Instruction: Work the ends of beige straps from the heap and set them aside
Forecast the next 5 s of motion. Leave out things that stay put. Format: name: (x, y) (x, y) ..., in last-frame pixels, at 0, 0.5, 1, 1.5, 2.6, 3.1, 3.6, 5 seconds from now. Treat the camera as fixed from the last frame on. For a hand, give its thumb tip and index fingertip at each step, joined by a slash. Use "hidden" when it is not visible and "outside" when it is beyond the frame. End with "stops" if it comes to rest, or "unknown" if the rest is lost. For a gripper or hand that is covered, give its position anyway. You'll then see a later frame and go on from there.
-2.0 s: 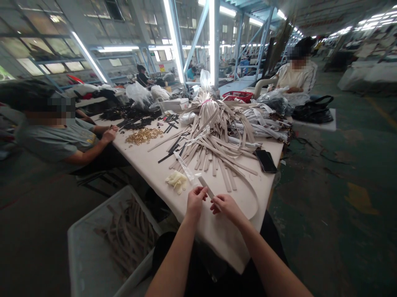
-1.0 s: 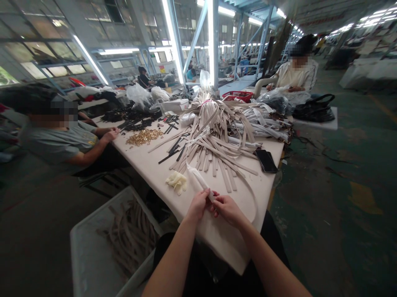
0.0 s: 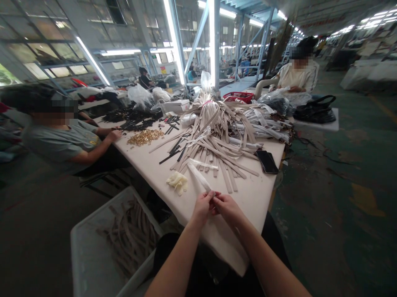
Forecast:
beige strap: (218, 206) (217, 204) (218, 206) (223, 221) (232, 206) (235, 200) (221, 191) (211, 205)
clear plastic sleeve: (194, 170) (194, 168) (195, 169) (199, 173) (207, 187) (207, 185) (199, 172) (190, 175)
left hand: (213, 190)/(216, 193) (210, 187)/(214, 189) (212, 187)/(218, 192) (213, 188)/(219, 190) (190, 172)/(193, 170) (169, 161)/(170, 163) (160, 155)/(155, 151) (210, 193)/(213, 199)
right hand: (212, 198)/(211, 206) (211, 195)/(209, 204) (212, 196)/(210, 205) (214, 199)/(212, 206) (239, 211)/(237, 222) (247, 205)/(246, 215) (226, 195)/(224, 200) (214, 210)/(213, 221)

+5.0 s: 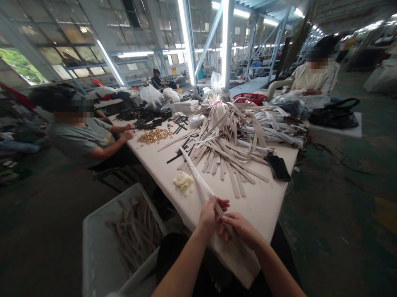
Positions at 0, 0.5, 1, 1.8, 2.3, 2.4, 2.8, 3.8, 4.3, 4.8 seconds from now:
beige strap: (218, 210) (218, 209) (216, 206) (183, 208) (94, 233) (95, 240) hidden hidden hidden hidden
clear plastic sleeve: (198, 177) (195, 177) (196, 180) (160, 168) (88, 218) (92, 225) hidden hidden hidden hidden
clear plastic sleeve: hidden hidden hidden (200, 141) (200, 141) (200, 141) (200, 141) (209, 135) (215, 129) (219, 159)
left hand: (217, 197)/(220, 203) (218, 200)/(222, 206) (219, 203)/(227, 208) (162, 178)/(167, 172) (86, 205)/(92, 202) (94, 213)/(96, 213) unknown
right hand: (222, 215)/(219, 226) (222, 217)/(220, 225) (221, 219)/(221, 227) (202, 235)/(199, 235) (182, 238)/(182, 238) (175, 242)/(175, 242) (195, 222)/(194, 222) (225, 181)/(219, 177) (225, 175)/(223, 176) (219, 178)/(217, 183)

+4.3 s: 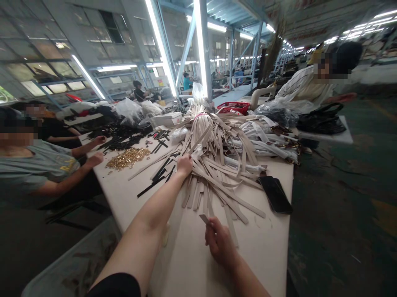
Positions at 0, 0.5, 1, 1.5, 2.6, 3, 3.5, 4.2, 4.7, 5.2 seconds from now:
beige strap: (210, 224) (214, 235) (204, 230) (196, 192) (212, 277) (209, 268) (208, 277) (212, 270) (211, 274) (210, 275)
clear plastic sleeve: (195, 153) (193, 213) (189, 287) outside (233, 284) (220, 269) (220, 274) (221, 271) (221, 269) (219, 272)
left hand: (193, 159)/(193, 159) (196, 271)/(194, 271) outside outside (193, 275)/(192, 276) (191, 278)/(195, 270) (190, 277)/(194, 281) (194, 278)/(199, 274) (194, 274)/(198, 270) (192, 277)/(194, 280)
right hand: (207, 229)/(205, 229) (198, 238)/(197, 242) (191, 237)/(190, 241) (188, 199)/(189, 199) (193, 283)/(194, 284) (194, 271)/(195, 278) (190, 284)/(194, 294) (194, 276)/(195, 284) (194, 277)/(194, 285) (190, 284)/(192, 290)

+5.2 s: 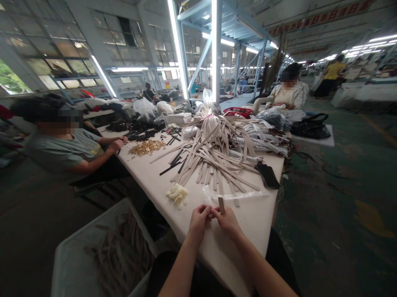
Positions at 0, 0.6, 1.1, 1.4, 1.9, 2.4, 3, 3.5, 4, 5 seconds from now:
beige strap: (222, 207) (222, 207) (218, 209) (213, 212) (212, 213) (211, 213) (210, 212) (213, 211) (209, 208) (212, 214)
clear plastic sleeve: (230, 196) (229, 198) (222, 200) (219, 194) (219, 193) (220, 193) (221, 192) (221, 193) (218, 192) (207, 189)
left hand: (211, 207)/(211, 212) (212, 209)/(213, 212) (205, 203)/(204, 206) (202, 202)/(202, 204) (202, 202)/(202, 204) (203, 202)/(204, 202) (204, 202)/(207, 204) (209, 205)/(210, 208) (209, 207)/(209, 212) (208, 205)/(208, 209)
right hand: (210, 209)/(210, 217) (214, 206)/(214, 217) (217, 210)/(215, 216) (213, 211)/(211, 222) (212, 212)/(211, 223) (212, 213)/(211, 224) (212, 213)/(212, 224) (213, 212)/(212, 220) (211, 215)/(210, 223) (216, 218)/(212, 224)

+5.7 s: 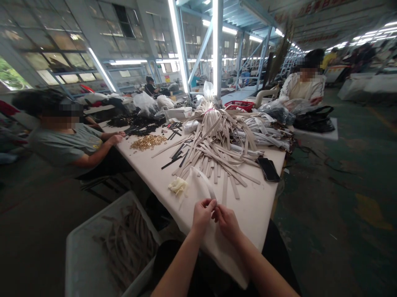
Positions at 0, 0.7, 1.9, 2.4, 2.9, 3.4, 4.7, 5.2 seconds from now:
beige strap: (214, 200) (219, 201) (208, 193) (212, 194) (210, 197) (212, 200) (218, 222) (215, 211)
clear plastic sleeve: (194, 173) (198, 175) (190, 139) (192, 154) (196, 160) (196, 162) (202, 169) (202, 172)
left hand: (215, 199)/(215, 205) (220, 199)/(220, 202) (194, 147)/(196, 147) (201, 167)/(203, 167) (205, 174)/(206, 174) (206, 176)/(207, 178) (211, 193)/(212, 194) (208, 187)/(209, 187)
right hand: (216, 208)/(213, 215) (222, 209)/(218, 217) (218, 212)/(217, 220) (218, 209)/(216, 213) (212, 202)/(210, 204) (214, 205)/(213, 215) unknown

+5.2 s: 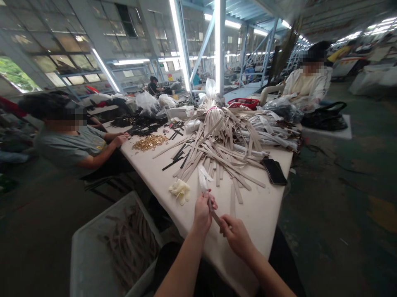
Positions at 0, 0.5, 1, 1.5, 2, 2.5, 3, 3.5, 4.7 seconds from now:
beige strap: (216, 219) (221, 223) (223, 223) (226, 230) (225, 224) (224, 229) (221, 227) (217, 224) (219, 221)
clear plastic sleeve: (203, 176) (198, 186) (196, 178) (198, 180) (198, 177) (199, 181) (194, 187) (192, 186) (189, 183)
left hand: (209, 192)/(211, 192) (215, 203)/(217, 203) (223, 212)/(226, 216) (224, 216)/(230, 220) (228, 221)/(235, 226) (223, 216)/(230, 219) (218, 215)/(225, 218) (209, 201)/(213, 205) (215, 204)/(218, 210)
right hand: (220, 221)/(220, 230) (222, 228)/(220, 235) (226, 227)/(222, 229) (230, 236)/(225, 238) (231, 234)/(225, 231) (229, 234)/(225, 241) (226, 229)/(223, 238) (223, 228)/(220, 239) (223, 223)/(220, 228)

